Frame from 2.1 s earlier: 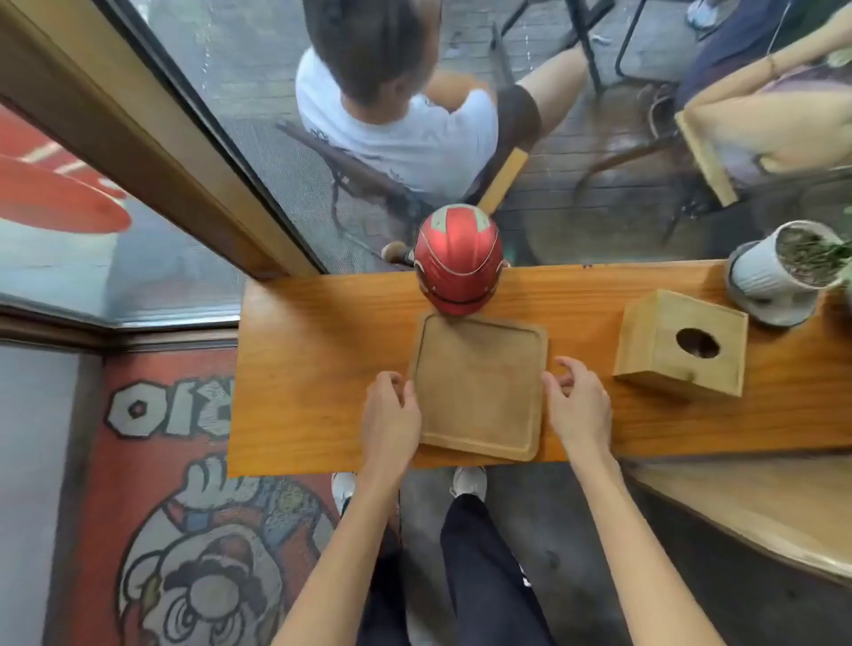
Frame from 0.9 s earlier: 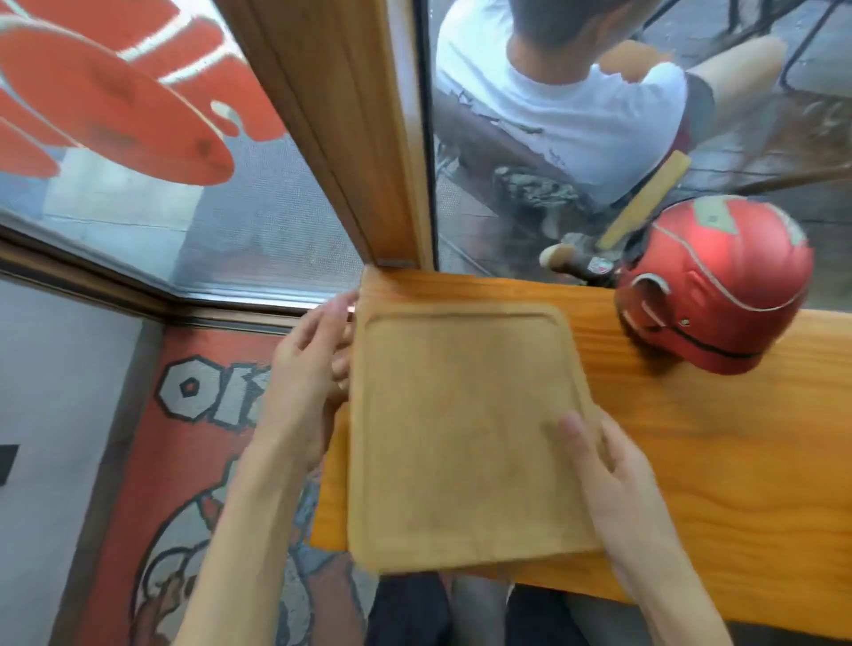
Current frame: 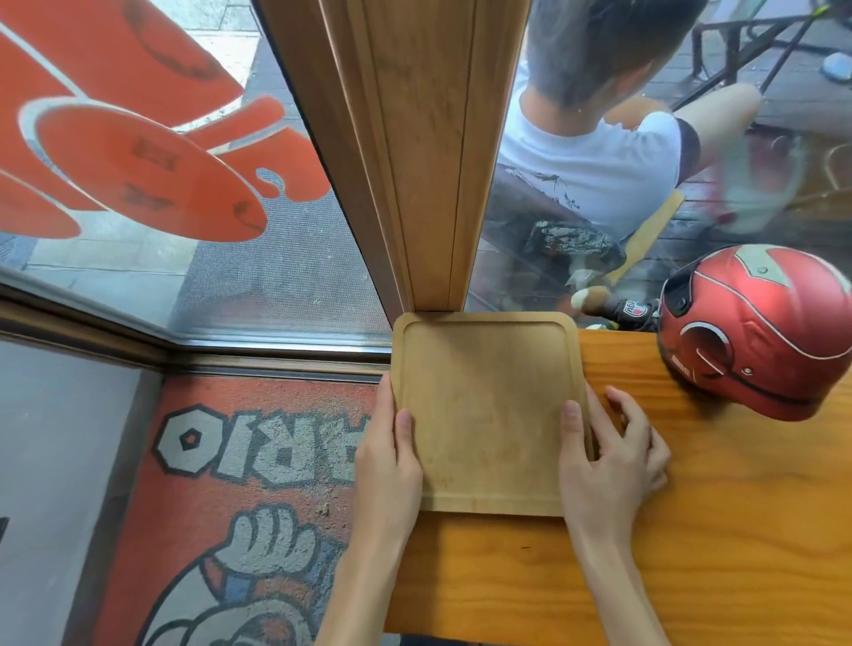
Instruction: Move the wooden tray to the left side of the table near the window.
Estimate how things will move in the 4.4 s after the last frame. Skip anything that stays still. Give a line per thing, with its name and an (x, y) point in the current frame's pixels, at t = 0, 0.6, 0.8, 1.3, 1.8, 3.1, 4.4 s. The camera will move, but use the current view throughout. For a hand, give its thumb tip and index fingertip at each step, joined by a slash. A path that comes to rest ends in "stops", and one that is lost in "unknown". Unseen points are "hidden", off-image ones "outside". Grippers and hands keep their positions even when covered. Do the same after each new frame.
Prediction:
left hand: (403, 412)/(383, 371) (406, 413)/(382, 367) (408, 415)/(383, 369) (399, 324)/(412, 314) (402, 321)/(413, 324) (399, 495)/(386, 460) (445, 516)/(430, 468)
right hand: (570, 407)/(581, 388) (566, 412)/(586, 395) (568, 413)/(585, 394) (557, 323)/(550, 320) (552, 322)/(550, 327) (544, 519)/(601, 458) (552, 528)/(596, 468)

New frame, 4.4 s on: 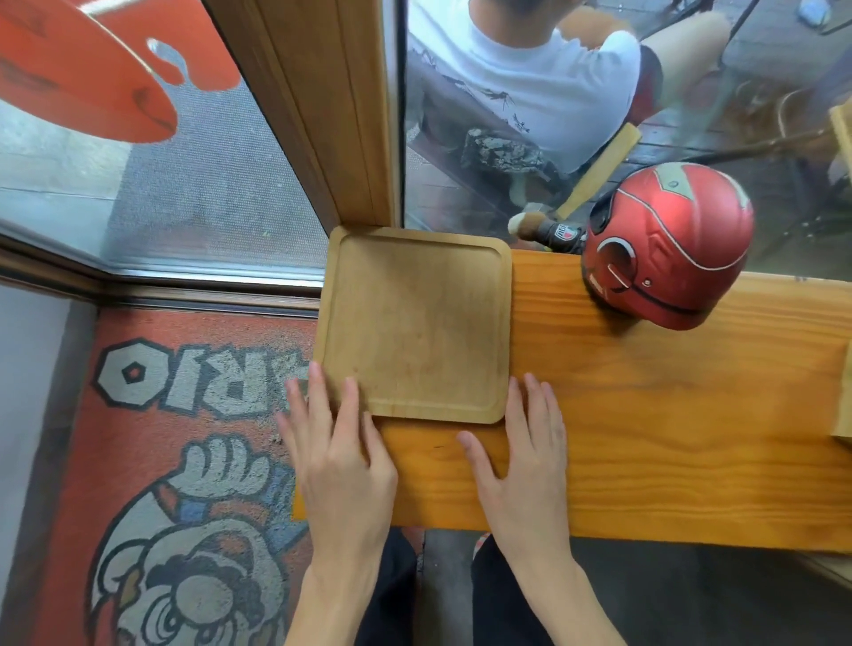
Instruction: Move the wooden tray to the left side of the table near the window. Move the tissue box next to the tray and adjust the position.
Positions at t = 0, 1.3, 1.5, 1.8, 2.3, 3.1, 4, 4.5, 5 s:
wooden tissue box with oval opening: (844, 397) outside outside (553, 443) (360, 492) (352, 515) (355, 500) (361, 494) (367, 491)
left hand: (366, 421)/(353, 378) outside outside/(718, 388) (515, 478)/(452, 413) (228, 568)/(292, 475) (309, 513)/(302, 463) (250, 523)/(283, 443) (283, 526)/(294, 435) (299, 514)/(301, 441)
right hand: (464, 430)/(512, 379) outside outside (571, 404)/(580, 304) (394, 503)/(439, 401) (396, 506)/(423, 446) (349, 601)/(416, 441) (376, 533)/(422, 459) (366, 539)/(420, 457)

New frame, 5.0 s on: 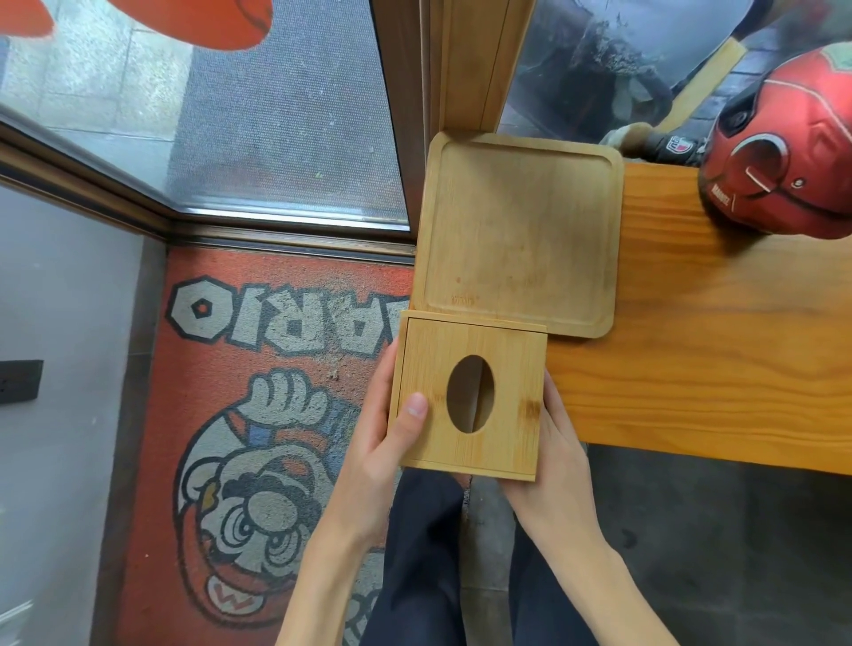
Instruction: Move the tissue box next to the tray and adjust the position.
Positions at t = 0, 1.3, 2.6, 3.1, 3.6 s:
left hand: (423, 400)/(412, 340) (424, 261)/(419, 267) (412, 367)/(416, 332) (435, 376)/(380, 298) (492, 420)/(439, 310)
right hand: (472, 437)/(516, 370) (572, 336)/(624, 236) (494, 454)/(520, 370) (496, 481)/(548, 359) (575, 330)/(616, 290)

